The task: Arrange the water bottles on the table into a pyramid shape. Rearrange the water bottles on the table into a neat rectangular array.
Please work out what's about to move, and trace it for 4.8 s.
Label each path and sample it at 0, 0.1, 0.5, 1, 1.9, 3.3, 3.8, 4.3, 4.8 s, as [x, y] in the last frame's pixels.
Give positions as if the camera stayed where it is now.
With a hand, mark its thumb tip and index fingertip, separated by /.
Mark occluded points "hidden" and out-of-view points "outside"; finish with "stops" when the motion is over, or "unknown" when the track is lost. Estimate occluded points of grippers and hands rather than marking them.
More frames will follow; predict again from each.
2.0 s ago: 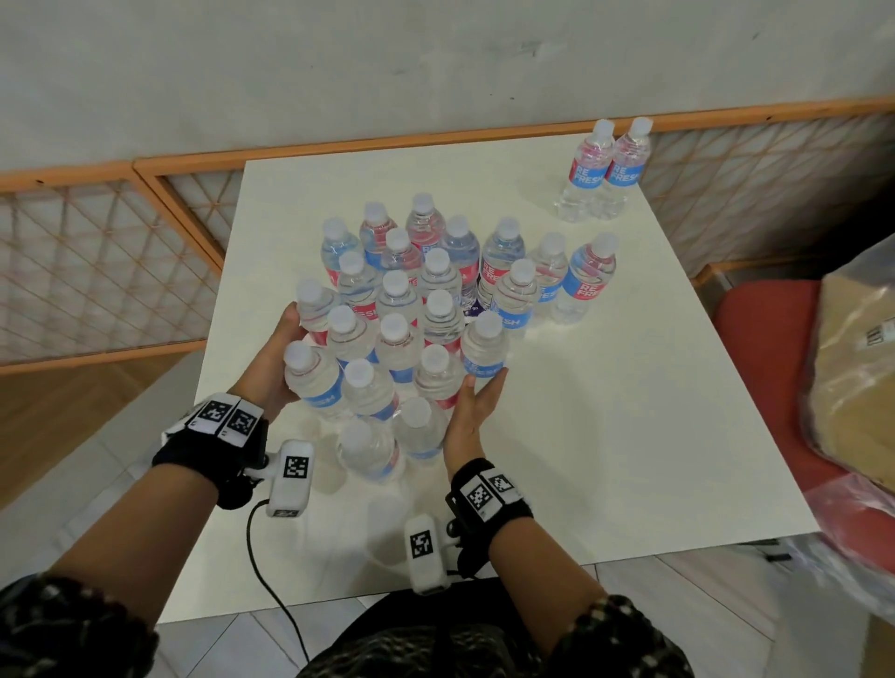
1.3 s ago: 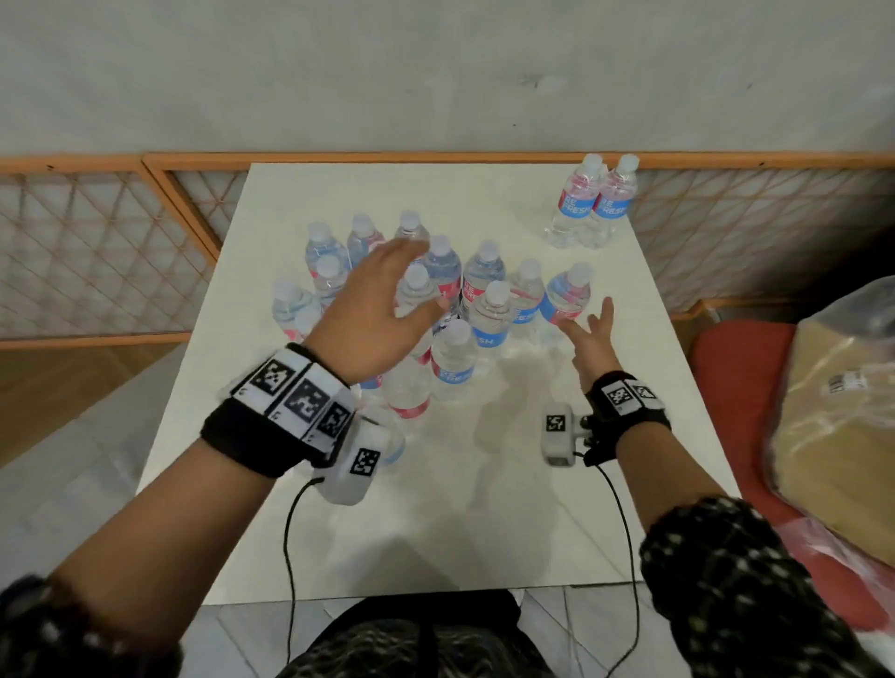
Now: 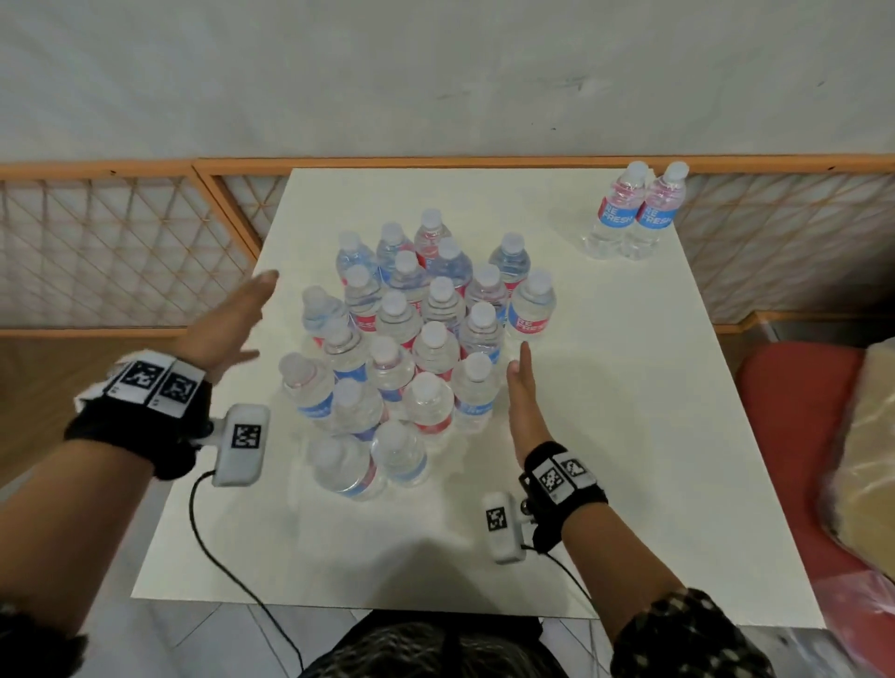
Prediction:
small water bottle with blue and red label: [531, 308] [531, 308] [531, 308] [531, 308] [531, 308] [625, 282] stops
small water bottle with blue and red label: [509, 263] [509, 263] [509, 263] [509, 263] [509, 263] [578, 252] [582, 219] [591, 212] [597, 210]
small water bottle with blue and red label: [475, 389] [475, 389] [437, 383] [431, 376] stops
left hand: [277, 266]/[278, 265] [285, 300]/[290, 301] [308, 319]/[308, 302] [312, 320]/[302, 299] [416, 306]/[412, 268] [599, 228]/[571, 215] [588, 195]/[579, 186] [593, 181]/[592, 173] [598, 196]/[610, 149]
right hand: [509, 354]/[520, 338] [498, 357]/[495, 343] [471, 360]/[486, 346] [422, 424]/[444, 392] [547, 324]/[591, 284] [632, 280]/[639, 248] stops

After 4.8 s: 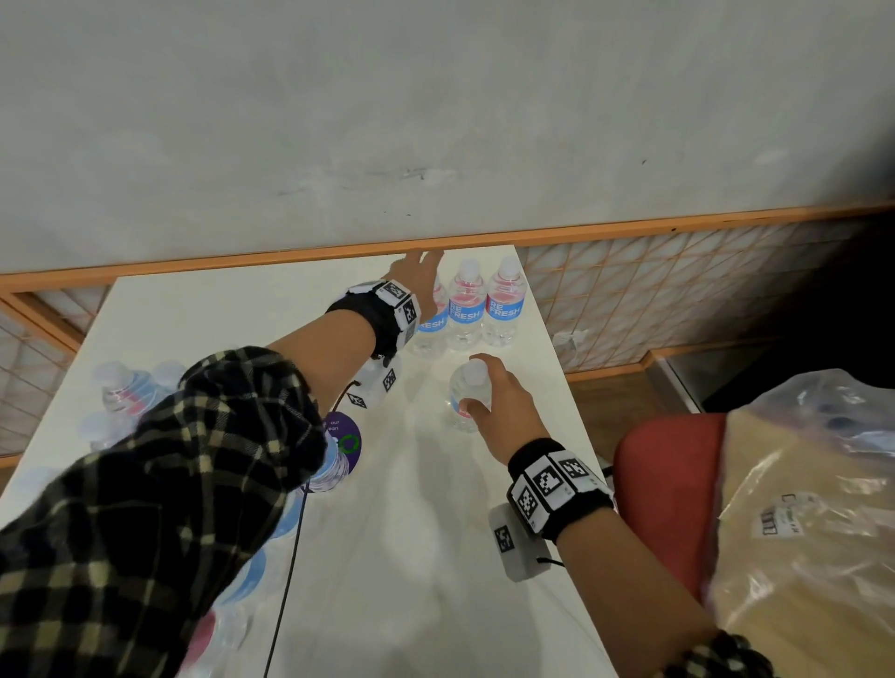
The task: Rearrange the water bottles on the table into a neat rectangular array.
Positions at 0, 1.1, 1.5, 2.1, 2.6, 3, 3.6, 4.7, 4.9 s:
small water bottle with blue and red label: [470, 391] [476, 392] [450, 388] [388, 340] [392, 334] [393, 320] [389, 316] [387, 325] [387, 325]
left hand: [431, 301]/[438, 250] [501, 383]/[489, 356] [472, 377]/[458, 352] [403, 305]/[365, 303] [396, 313]/[377, 301] [408, 289]/[380, 281] [389, 292]/[381, 283] [432, 275]/[442, 265] [431, 277]/[440, 264]
right hand: [469, 399]/[473, 359] [505, 287]/[504, 253] [500, 293]/[512, 246] [507, 299]/[521, 249] [504, 302]/[516, 252] [506, 303]/[516, 252] [432, 282]/[419, 263] [473, 274]/[461, 263] [470, 274]/[461, 260]

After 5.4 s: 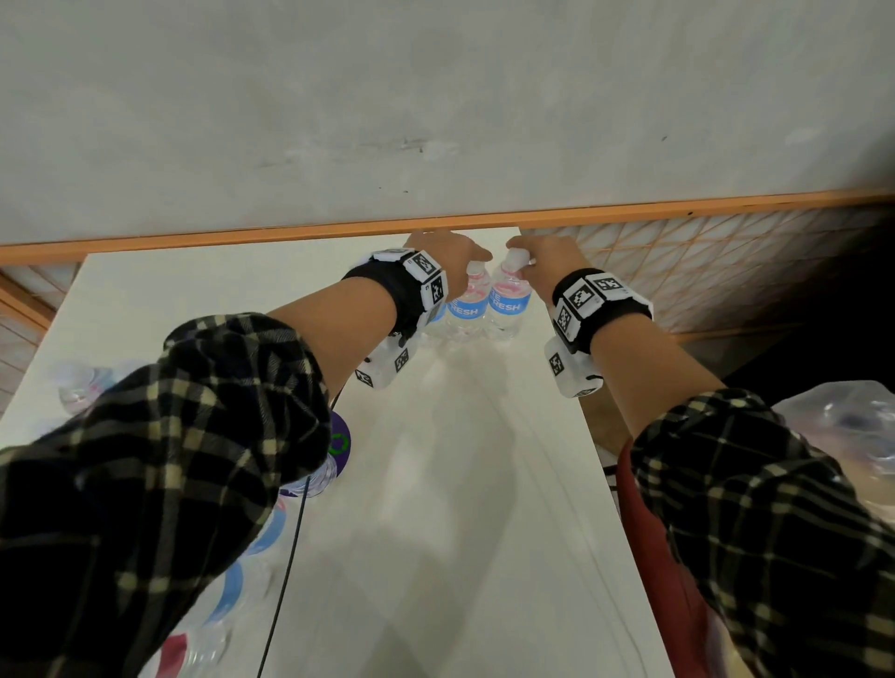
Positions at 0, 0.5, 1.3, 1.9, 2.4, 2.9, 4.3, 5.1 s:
small water bottle with blue and red label: [313, 472] [313, 472] [265, 505] [424, 459] [534, 409] [535, 407] [521, 346] [522, 331]
small water bottle with blue and red label: [242, 408] [242, 408] [242, 408] [257, 436] [298, 433] [438, 414] [477, 350] [477, 331]
left hand: [459, 264]/[489, 244] [455, 271]/[484, 238] [232, 391]/[234, 363] [260, 399]/[249, 390] [296, 387]/[293, 386] [464, 393]/[455, 366] [478, 338]/[481, 312] [479, 362]/[448, 313]
right hand: [527, 265]/[511, 243] [522, 274]/[513, 241] [270, 488]/[256, 420] [436, 427]/[425, 398] [538, 380]/[548, 349] [539, 380]/[550, 351] [532, 333]/[526, 296] [523, 370]/[552, 334]

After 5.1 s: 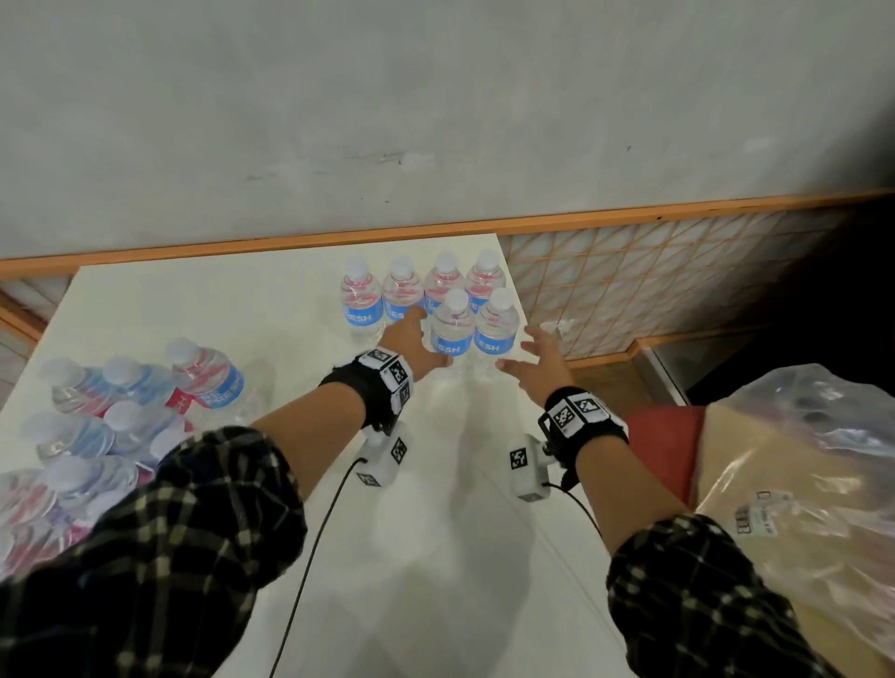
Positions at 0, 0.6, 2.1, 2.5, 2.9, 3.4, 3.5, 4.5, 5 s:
small water bottle with blue and red label: [229, 510] [229, 510] [229, 510] [229, 510] [229, 510] [234, 501] [242, 496] [419, 414] [419, 381]
small water bottle with blue and red label: [181, 576] [181, 576] [181, 576] [181, 576] [181, 576] [180, 585] [181, 587] [373, 434] [373, 389]
left hand: [454, 358]/[424, 312] [459, 354]/[438, 336] [448, 400]/[432, 388] [342, 453]/[335, 433] [177, 530]/[171, 510] [157, 602]/[161, 564] [164, 597]/[156, 574] [367, 420]/[368, 414] [377, 426]/[345, 384]
right hand: [497, 364]/[525, 331] [486, 364]/[509, 341] [485, 402]/[514, 381] [457, 474]/[484, 451] [317, 519]/[342, 481] [203, 521]/[246, 460] [220, 518]/[255, 457] [416, 412]/[439, 369] [411, 419]/[442, 399]

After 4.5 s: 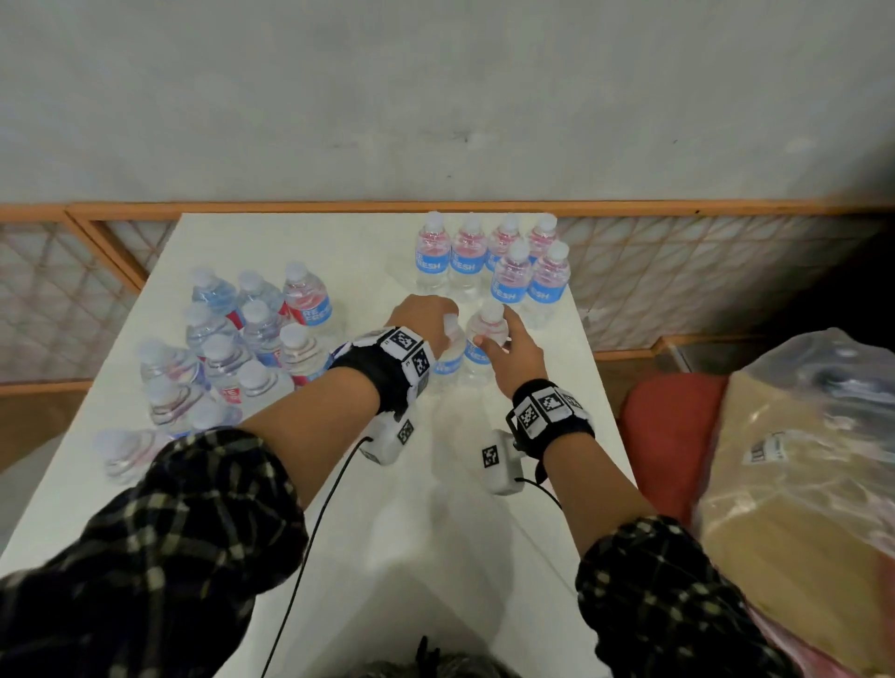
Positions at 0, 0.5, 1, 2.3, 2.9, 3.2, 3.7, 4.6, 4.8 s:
small water bottle with blue and red label: [484, 338] [479, 320] [472, 294] [473, 280] stops
small water bottle with blue and red label: [446, 350] [440, 321] [434, 290] [434, 280] stops
small water bottle with blue and red label: [308, 298] [308, 298] [308, 298] [308, 298] [308, 298] [356, 318] [443, 353] [525, 364] [527, 364]
small water bottle with blue and red label: [303, 352] [303, 352] [303, 352] [303, 352] [303, 352] [303, 352] [303, 352] [334, 373] [356, 370]
left hand: [445, 333]/[446, 330] [443, 352]/[415, 318] [440, 316]/[420, 298] [443, 309]/[423, 288] [387, 277]/[391, 255] [315, 279]/[297, 254] [457, 315]/[435, 303] [322, 331]/[327, 310] [368, 332]/[379, 310]
right hand: [482, 337]/[502, 306] [469, 353]/[494, 342] [458, 326]/[485, 328] [466, 314]/[484, 324] [465, 327]/[479, 330] [471, 343]/[482, 342] [415, 379]/[442, 346] [506, 372]/[540, 325] [514, 351]/[527, 325]

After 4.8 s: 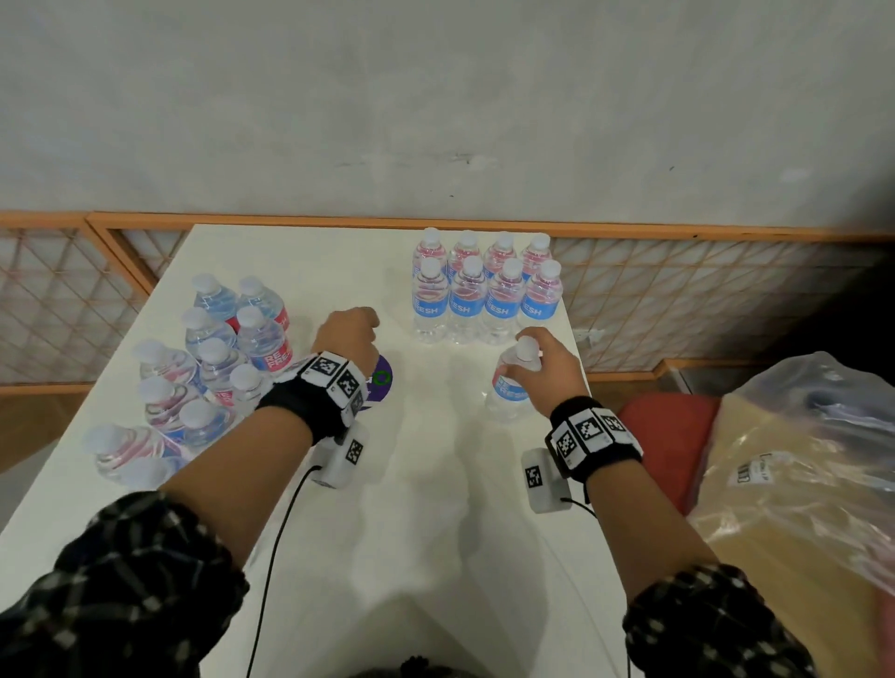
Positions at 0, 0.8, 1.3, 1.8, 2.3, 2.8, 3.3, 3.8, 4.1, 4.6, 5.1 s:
small water bottle with blue and red label: [513, 377] [549, 354] [546, 345] [545, 343] [544, 342] [545, 334] [548, 329] stops
small water bottle with blue and red label: [346, 377] [429, 367] [443, 355] [505, 337] [507, 332] [508, 329] stops
small water bottle with blue and red label: [264, 343] [264, 343] [264, 343] [264, 343] [264, 343] [264, 343] [264, 343] [264, 343] [264, 343] [333, 358] [400, 374]
left hand: [360, 341]/[372, 320] [443, 375]/[434, 339] [450, 383]/[429, 345] [522, 362]/[489, 323] [514, 358]/[483, 321] [511, 351]/[491, 331] [511, 349]/[498, 330] [510, 347]/[498, 330] [501, 352]/[482, 329] [294, 305]/[271, 271] [399, 344]/[394, 334]
right hand: [502, 364]/[516, 339] [536, 382]/[568, 350] [522, 372]/[552, 359] [526, 377]/[553, 362] [528, 373]/[554, 359] [530, 365]/[557, 355] [534, 362]/[561, 352] [533, 359]/[561, 349] [529, 366]/[563, 352] [518, 387]/[549, 375] [413, 414]/[441, 363]

